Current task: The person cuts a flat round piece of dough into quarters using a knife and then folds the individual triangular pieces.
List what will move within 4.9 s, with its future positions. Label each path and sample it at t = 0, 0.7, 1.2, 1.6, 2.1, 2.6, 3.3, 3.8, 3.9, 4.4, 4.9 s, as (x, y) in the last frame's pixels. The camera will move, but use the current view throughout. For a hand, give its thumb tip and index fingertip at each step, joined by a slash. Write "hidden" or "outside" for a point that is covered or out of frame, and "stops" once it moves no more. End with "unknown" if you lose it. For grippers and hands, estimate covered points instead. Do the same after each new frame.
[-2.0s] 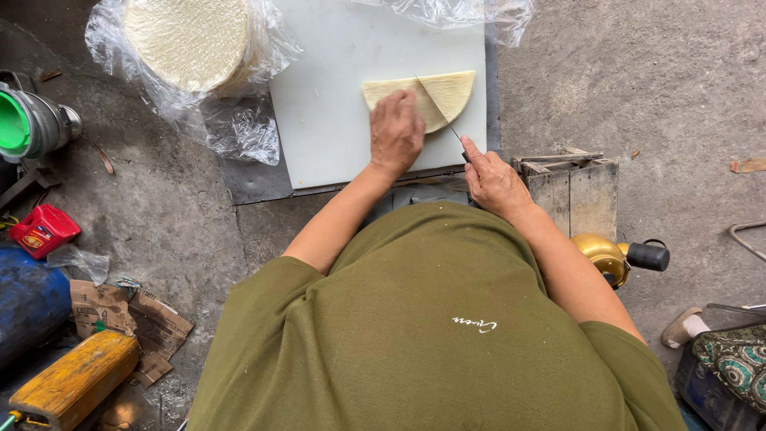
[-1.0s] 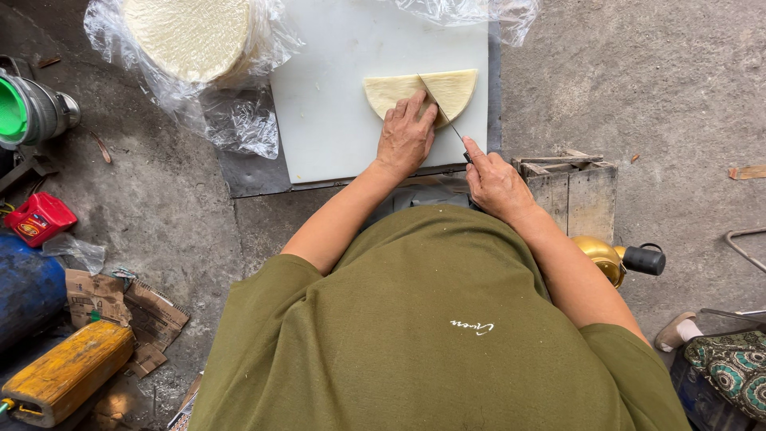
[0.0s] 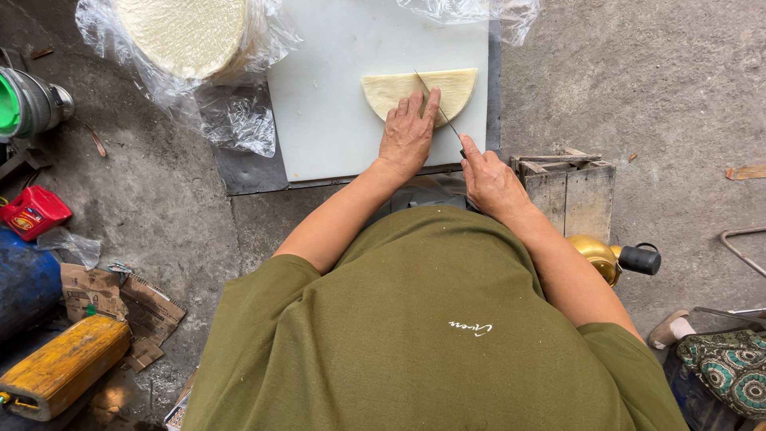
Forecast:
folded flat dough: (418, 93) (416, 92) (415, 93) (415, 95) (415, 95) (415, 95) (417, 94) (418, 92) (420, 90) (417, 84) (410, 79)
left hand: (419, 129)/(433, 85) (421, 130)/(440, 89) (419, 129)/(437, 92) (421, 131)/(440, 99) (425, 139)/(441, 100) (434, 154)/(442, 90) (441, 161)/(448, 96) (445, 161)/(450, 94) (446, 159)/(452, 93) (442, 153)/(449, 88) (435, 145)/(443, 79)
right hand: (464, 166)/(464, 133) (461, 167)/(462, 135) (461, 165)/(461, 134) (459, 164)/(459, 134) (461, 164)/(459, 134) (462, 160)/(461, 133) (463, 160)/(462, 132) (464, 154)/(462, 126) (465, 153)/(463, 125) (460, 144)/(458, 116) (457, 147)/(455, 118)

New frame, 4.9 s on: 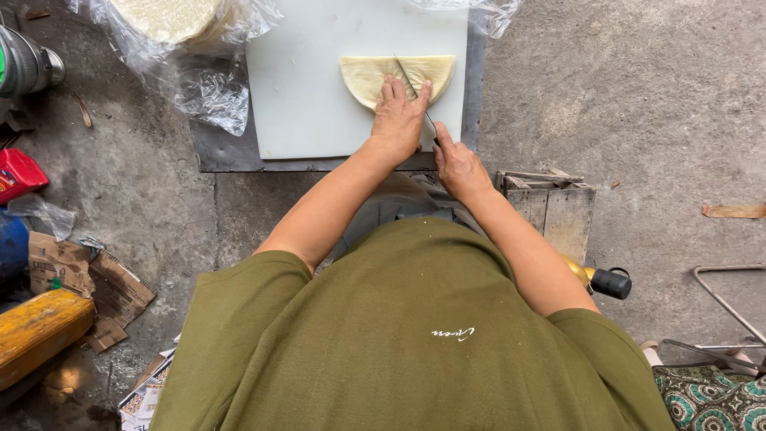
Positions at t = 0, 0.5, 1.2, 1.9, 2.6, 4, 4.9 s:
kitchen knife with wooden handle: (426, 115) (442, 138) (438, 126) (422, 106) (448, 153) (336, 98) (324, 91)
folded flat dough: (395, 78) (395, 84) (398, 86) (394, 83) (374, 93) (371, 110) (371, 110)
triangular dough wedge: hidden hidden hidden hidden (445, 88) (467, 103) (494, 91)
left hand: (415, 146)/(427, 82) (414, 135)/(435, 85) (425, 140)/(441, 95) (431, 141)/(440, 96) (430, 139)/(443, 95) (356, 116)/(357, 130) (359, 115)/(318, 77)
right hand: (436, 151)/(436, 122) (459, 179)/(461, 151) (448, 159)/(451, 131) (440, 146)/(443, 114) (465, 187)/(467, 158) (470, 110)/(478, 77) (492, 94)/(502, 74)

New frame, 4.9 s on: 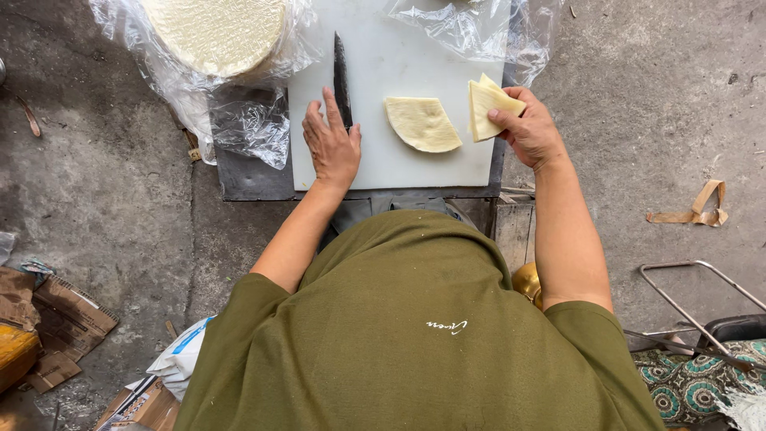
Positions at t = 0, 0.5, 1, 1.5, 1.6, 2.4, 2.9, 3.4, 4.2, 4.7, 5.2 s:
triangular dough wedge: (491, 109) (455, 129) (453, 150) (454, 164) (455, 160) (462, 154) (472, 130) (474, 86) stops
left hand: (360, 127)/(327, 89) (406, 90)/(463, 106) (418, 114)/(468, 118) (442, 138)/(466, 135) (446, 139)/(468, 134) (454, 143)/(470, 131) (468, 114)/(462, 111) (452, 70)/(442, 64) (405, 114)/(395, 97) (408, 113)/(400, 99) (391, 127)/(375, 115)
right hand: (491, 111)/(495, 94) (456, 141)/(473, 98) (458, 160)/(460, 134) (451, 171)/(456, 153) (456, 174)/(460, 159) (470, 138)/(487, 109) (471, 135)/(481, 121) (475, 83)/(496, 71) (444, 140)/(462, 137) (443, 141)/(461, 137) (441, 115)/(451, 103)

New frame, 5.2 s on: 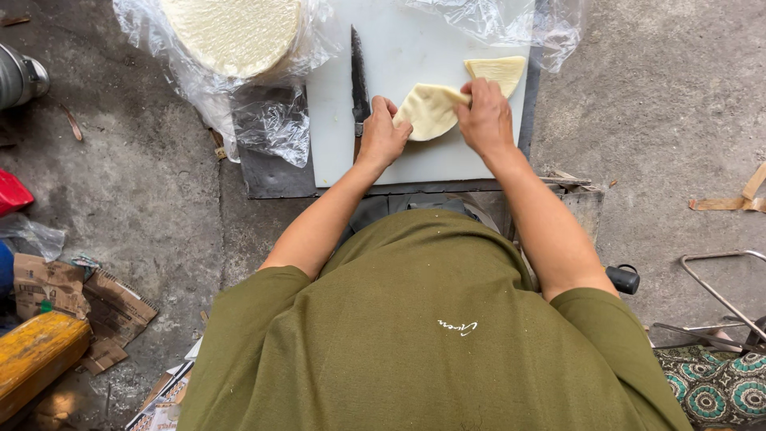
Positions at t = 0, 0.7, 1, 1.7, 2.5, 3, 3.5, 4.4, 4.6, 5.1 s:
kitchen knife with wooden handle: (360, 104) (358, 109) (393, 119) (442, 132) (438, 131) (437, 129) (436, 130) (442, 144) (438, 139) (449, 151)
left hand: (407, 122)/(390, 110) (370, 149)/(348, 144) (404, 159)/(398, 157) (420, 126)/(411, 97) (415, 123)/(418, 84) (420, 128)/(435, 92) (415, 137)/(435, 99) (409, 134)/(436, 99) stops
right hand: (459, 107)/(469, 93) (449, 109)/(453, 95) (420, 149)/(409, 151) (451, 173)/(457, 133) (447, 169)/(452, 131) (450, 171)/(454, 133) (448, 168)/(451, 132) (452, 181)/(455, 144) (451, 178)/(453, 140) (461, 190)/(460, 150)

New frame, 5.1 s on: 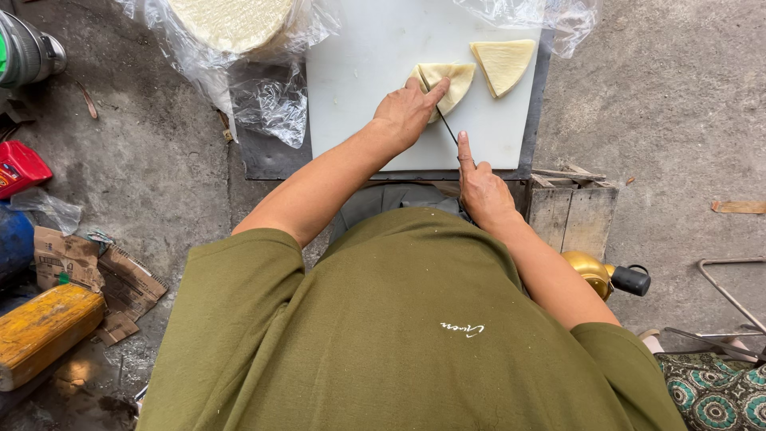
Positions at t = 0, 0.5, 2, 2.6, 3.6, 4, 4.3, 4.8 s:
kitchen knife with wooden handle: (452, 135) (461, 156) (468, 122) (452, 133) (456, 125) (450, 134) (451, 134) (445, 129)
folded flat dough: (433, 83) (434, 88) (424, 100) (423, 103) (427, 100) (425, 106) stops
left hand: (411, 117)/(443, 78) (412, 118)/(444, 80) (422, 104)/(399, 88) (415, 89)/(399, 90) (415, 93)/(401, 93) stops
right hand: (466, 177)/(466, 134) (472, 199)/(478, 159) (484, 174)/(469, 136) (458, 172)/(460, 144) (461, 162)/(464, 138) (459, 168)/(462, 144) (459, 167)/(459, 144) (452, 160)/(455, 139)

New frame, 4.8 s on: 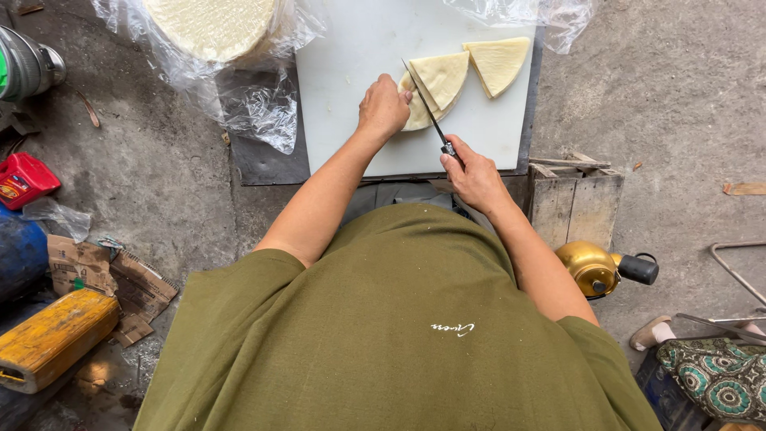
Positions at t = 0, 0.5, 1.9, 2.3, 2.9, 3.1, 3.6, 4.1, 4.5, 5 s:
kitchen knife with wooden handle: (437, 126) (442, 140) (437, 125) (437, 124) (439, 129) (441, 133) (456, 161) (467, 127) stops
folded flat dough: (416, 108) (419, 115) (408, 85) (405, 84) (406, 85) (406, 85) (410, 87) (415, 107) (413, 107) (403, 111)
triangular dough wedge: (442, 77) (450, 93) (448, 74) (450, 75) (449, 77) (448, 80) (446, 84) (438, 82) stops
left hand: (407, 92)/(391, 91) (409, 97)/(395, 95) (414, 119)/(432, 83) (415, 128)/(434, 88) (417, 127)/(432, 87) (417, 130)/(433, 88) (413, 127)/(433, 90) (412, 113)/(388, 94) (410, 111)/(394, 99) (396, 103)/(389, 98)
right hand: (445, 157)/(448, 135) (449, 168)/(454, 147) (442, 156)/(456, 153) (438, 152)/(456, 155) (439, 156)/(458, 156) (442, 159)/(461, 160) (462, 190)/(483, 192) (479, 170)/(498, 140) (476, 167)/(494, 135) (466, 166)/(479, 138)

